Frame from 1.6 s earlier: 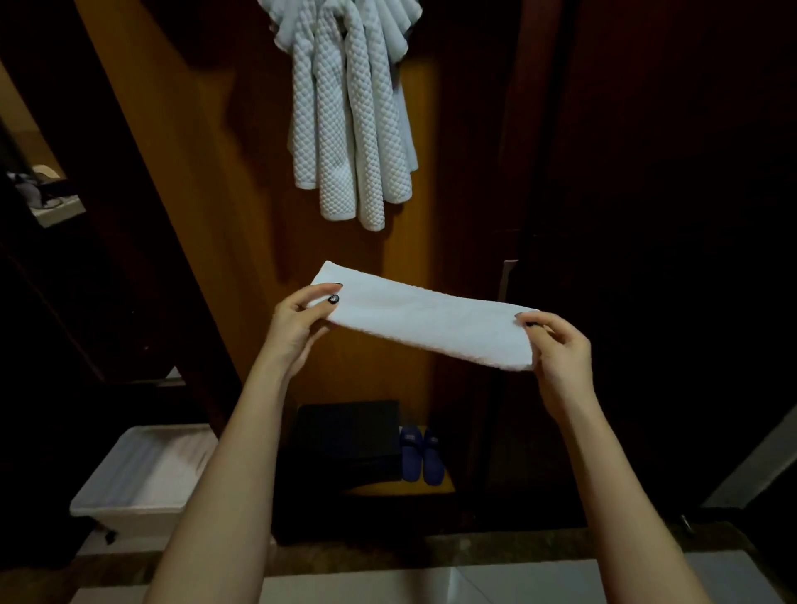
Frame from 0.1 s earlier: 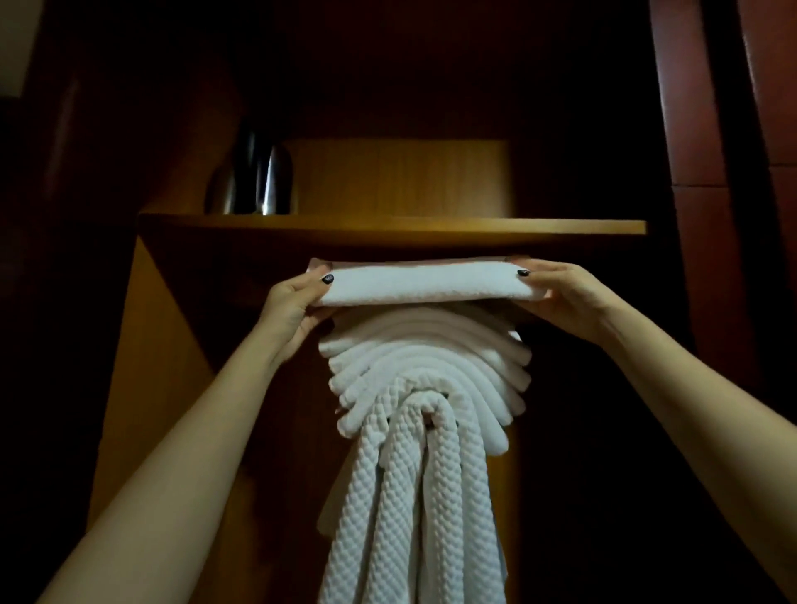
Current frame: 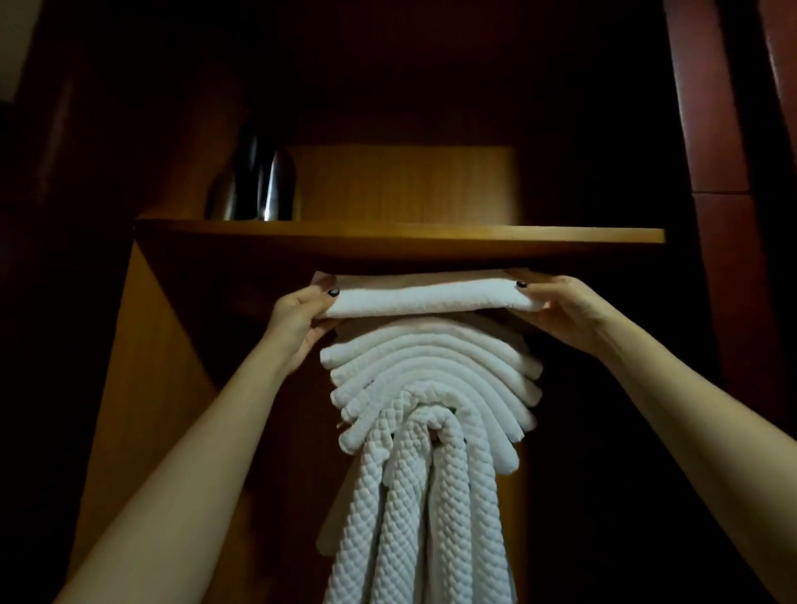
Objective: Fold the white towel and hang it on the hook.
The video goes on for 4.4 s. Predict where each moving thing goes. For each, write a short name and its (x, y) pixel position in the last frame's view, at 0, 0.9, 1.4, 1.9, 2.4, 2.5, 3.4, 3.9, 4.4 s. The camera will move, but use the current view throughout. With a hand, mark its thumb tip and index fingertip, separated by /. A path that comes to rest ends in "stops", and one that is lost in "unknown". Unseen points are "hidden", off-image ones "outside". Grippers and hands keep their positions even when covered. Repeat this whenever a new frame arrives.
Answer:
small white towel: (426, 295) (426, 309) (424, 315) (425, 315) (436, 324) (436, 324) hidden hidden hidden
left hand: (332, 297)/(336, 286) (370, 305)/(370, 301) (406, 325)/(410, 308) (408, 331)/(409, 309) (334, 381)/(348, 336) (293, 445)/(311, 383) unknown
right hand: (515, 294)/(501, 286) (486, 295)/(488, 313) (440, 316)/(437, 308) (440, 326)/(443, 305) (420, 403)/(416, 354) (395, 471)/(389, 407) unknown

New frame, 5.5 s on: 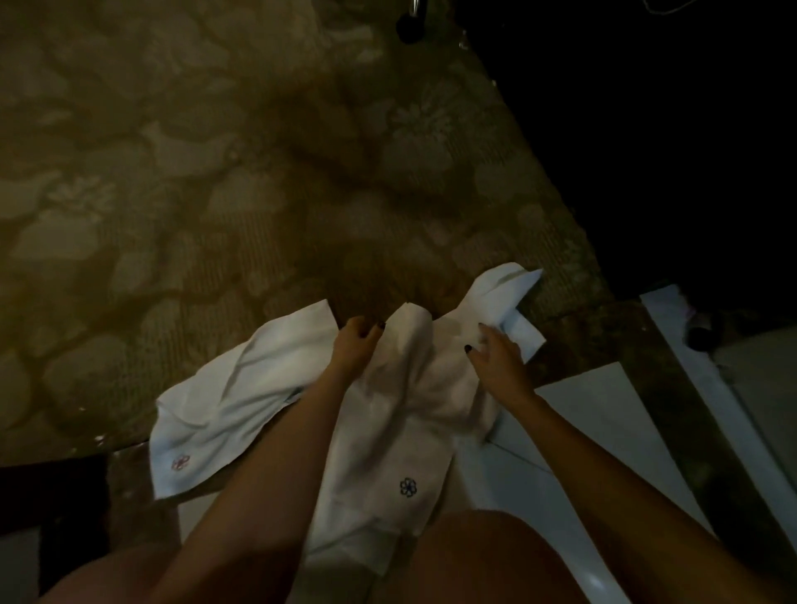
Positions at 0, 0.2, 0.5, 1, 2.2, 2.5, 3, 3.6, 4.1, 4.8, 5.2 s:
white towel with blue flower: (408, 411) (407, 409) (406, 403) (581, 137) hidden hidden hidden hidden hidden hidden hidden
left hand: (378, 327)/(370, 328) (382, 334)/(373, 334) (368, 326)/(366, 333) (324, 146)/(317, 124) unknown
right hand: (468, 348)/(479, 327) (458, 342)/(472, 329) (469, 341)/(471, 345) outside unknown

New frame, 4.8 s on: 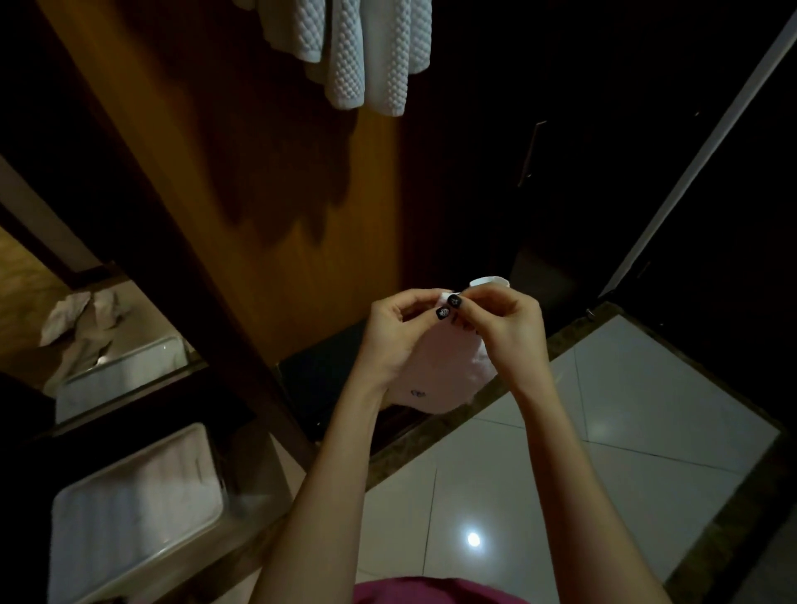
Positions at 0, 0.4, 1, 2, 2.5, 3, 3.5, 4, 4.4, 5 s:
white towel with blue flower: (442, 361) (452, 338) (505, 296) (563, 320) (601, 320) (581, 248) (573, 156) (582, 126) (573, 102) (573, 102)
left hand: (448, 304)/(455, 288) (440, 268)/(445, 257) (442, 250)/(452, 245) (556, 256)/(562, 251) (572, 242)/(579, 237) (559, 161)/(549, 156) (576, 132)/(563, 121) (574, 169)/(555, 161) (515, 201)/(507, 190) (496, 216)/(499, 222)
right hand: (455, 298)/(452, 298) (485, 263)/(481, 277) (531, 234)/(540, 231) (574, 267)/(572, 275) (590, 241)/(589, 250) (589, 145)/(616, 136) (603, 10)/(626, 4) outside outside outside

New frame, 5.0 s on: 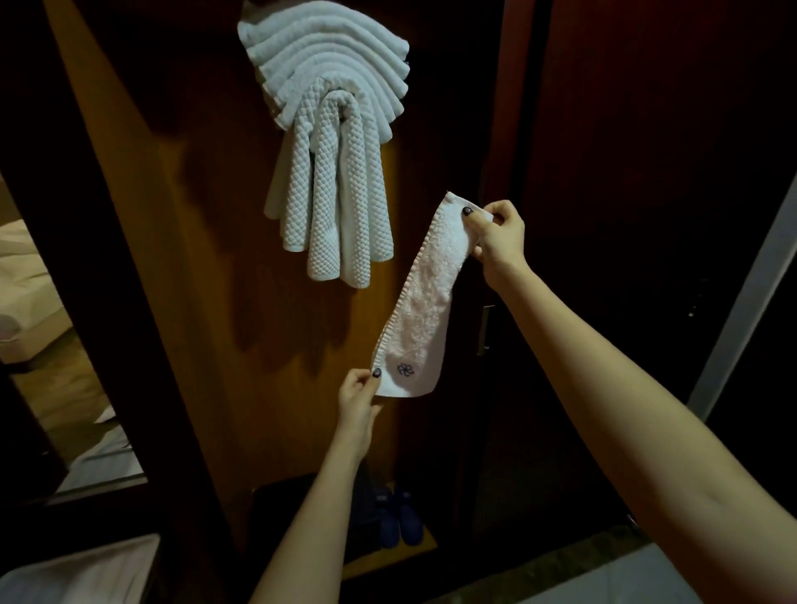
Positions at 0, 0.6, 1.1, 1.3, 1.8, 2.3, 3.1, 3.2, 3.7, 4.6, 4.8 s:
white towel with blue flower: (426, 299) (420, 317) (402, 321) (399, 329) (393, 346) (377, 360) (371, 281) (368, 267) (356, 184) outside outside
left hand: (380, 376)/(379, 381) (379, 401)/(371, 408) (353, 395)/(355, 388) (334, 388)/(329, 386) (308, 361)/(305, 364) (287, 351)/(283, 348) (269, 279)/(266, 287) (262, 261)/(261, 268) (255, 182)/(259, 154) (235, 5)/outside outside
right hand: (467, 215)/(481, 220) (460, 231)/(472, 235) (450, 242)/(463, 248) (459, 262)/(471, 268) (480, 313)/(479, 301) (458, 329)/(456, 325) (469, 249)/(469, 258) (466, 235)/(466, 244) (455, 180)/(436, 165) (415, 20)/outside outside

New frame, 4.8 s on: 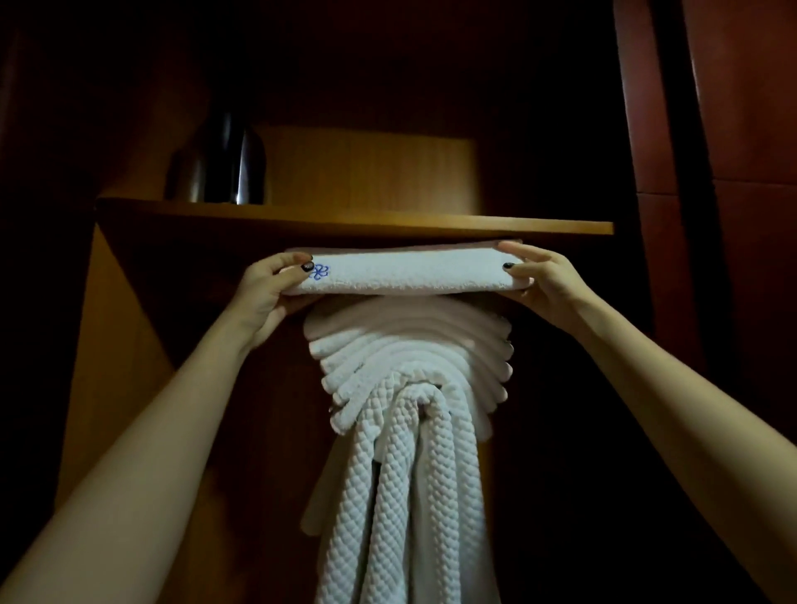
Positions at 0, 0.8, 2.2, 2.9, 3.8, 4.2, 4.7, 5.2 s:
white towel with blue flower: (408, 270) (410, 285) (417, 308) hidden hidden hidden hidden hidden
left hand: (310, 270)/(312, 262) (331, 284)/(332, 310) outside/(211, 550) unknown
right hand: (505, 276)/(494, 249) (480, 281)/(488, 310) (312, 591)/(321, 503) unknown

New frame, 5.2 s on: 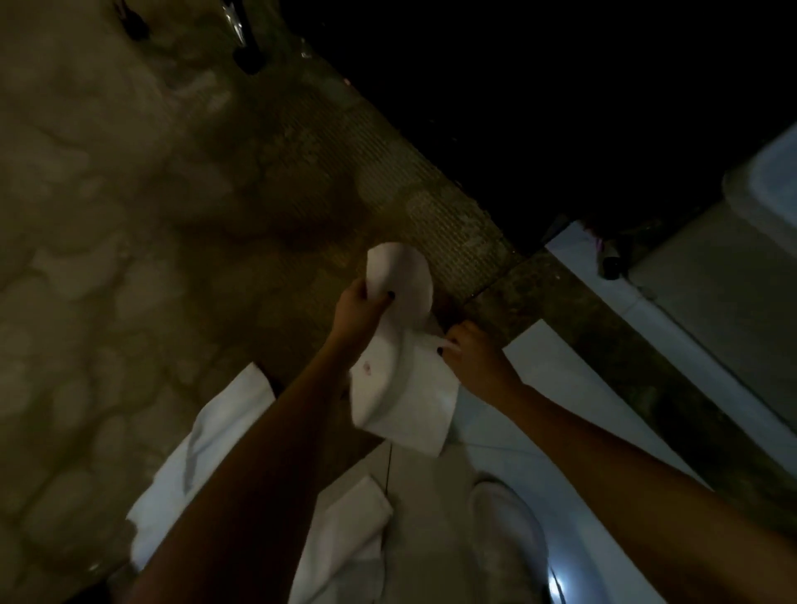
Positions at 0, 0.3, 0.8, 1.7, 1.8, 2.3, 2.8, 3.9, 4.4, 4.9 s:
white towel with pink flower: (401, 355) (383, 290) hidden hidden hidden hidden hidden hidden hidden hidden
left hand: (390, 289)/(379, 278) (326, 253)/(307, 245) unknown
right hand: (444, 350)/(449, 359) (524, 313)/(537, 362) unknown

